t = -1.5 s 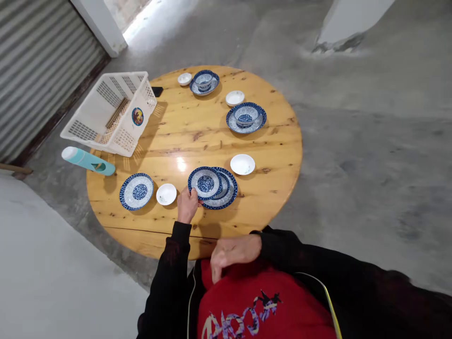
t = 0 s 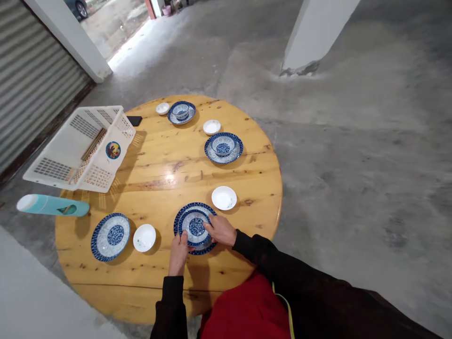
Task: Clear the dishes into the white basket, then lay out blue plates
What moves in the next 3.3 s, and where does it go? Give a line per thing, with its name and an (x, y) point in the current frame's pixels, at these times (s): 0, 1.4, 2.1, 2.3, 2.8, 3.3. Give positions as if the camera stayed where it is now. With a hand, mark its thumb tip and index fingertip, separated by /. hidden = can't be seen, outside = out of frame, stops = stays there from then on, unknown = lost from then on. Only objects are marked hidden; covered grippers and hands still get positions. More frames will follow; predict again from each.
blue patterned bowl: (196, 227) (288, 269) (361, 198) (333, 181) (260, 140) (228, 138)
right hand: (204, 222)/(207, 225) (308, 267)/(303, 272) (372, 190)/(368, 201) (342, 173)/(342, 184) (268, 133)/(274, 137) (235, 131)/(234, 133)

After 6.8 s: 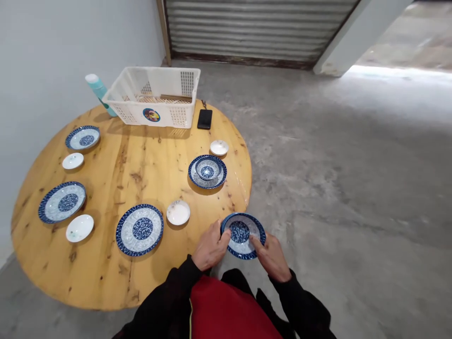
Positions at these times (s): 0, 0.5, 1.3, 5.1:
blue patterned bowl: (242, 234) (219, 171) (210, 166) (285, 140)
left hand: (228, 230)/(229, 225) (205, 176)/(206, 175) (201, 170)/(197, 170) (281, 140)/(263, 143)
right hand: (250, 234)/(248, 239) (227, 170)/(231, 176) (219, 163)/(218, 163) unknown

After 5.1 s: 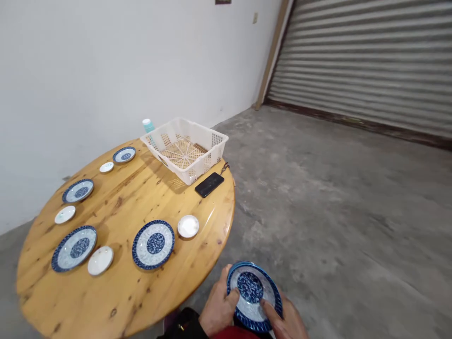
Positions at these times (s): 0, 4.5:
blue patterned bowl: (253, 294) (167, 154)
left hand: (238, 289)/(231, 265) (173, 157)/(172, 159)

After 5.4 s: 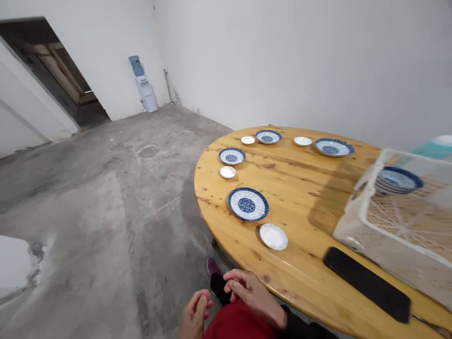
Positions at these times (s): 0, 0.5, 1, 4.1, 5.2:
blue patterned plate: (333, 148) (333, 148) (333, 148) (333, 148) (351, 145)
left hand: (204, 293)/(209, 294) (166, 217)/(170, 226) (163, 177)/(166, 187) (265, 96)/(265, 102) (344, 127)/(340, 126)
right hand: (227, 283)/(223, 283) (182, 210)/(179, 214) (168, 176)/(167, 180) (260, 107)/(260, 110) (274, 109)/(269, 116)

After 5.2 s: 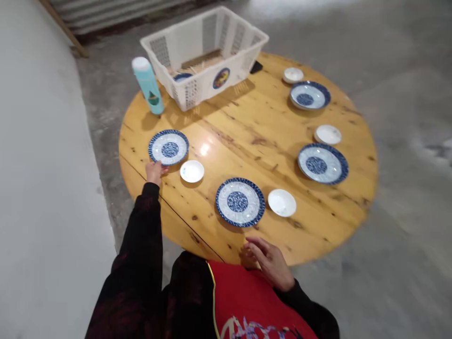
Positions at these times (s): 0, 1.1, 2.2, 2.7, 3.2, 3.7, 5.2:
blue patterned plate: (169, 148) (255, 203) (251, 197) (254, 210) (277, 260) (431, 330) (384, 152)
left hand: (162, 161)/(164, 163) (229, 209)/(226, 216) (223, 195)/(216, 202) (223, 200)/(222, 201) (237, 234)/(237, 233) (327, 274)/(316, 269) (334, 167)/(330, 171)
right hand: (249, 244)/(246, 243) (273, 210)/(267, 212) (259, 205)/(259, 213) (260, 217)/(257, 216) (283, 264)/(275, 261) unknown

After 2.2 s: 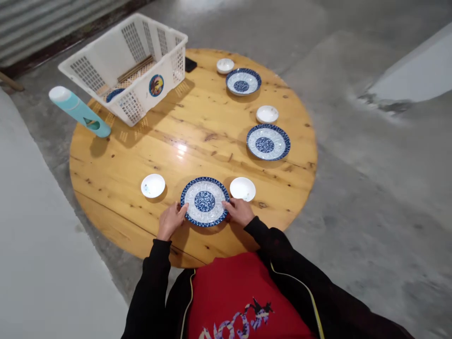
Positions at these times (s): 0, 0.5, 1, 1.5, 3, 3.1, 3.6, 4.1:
blue patterned plate: (205, 202) (208, 214) (234, 257) (356, 275) (300, 128) (296, 126) (284, 128) (282, 126)
left hand: (186, 205)/(183, 213) (186, 209)/(188, 210) (206, 239)/(209, 237) (285, 250)/(279, 247) (271, 150)/(270, 153) (268, 149)/(267, 153) (264, 151)/(258, 157) (260, 151)/(250, 156)
right hand: (222, 202)/(225, 209) (223, 214)/(221, 214) (249, 254)/(245, 252) unknown

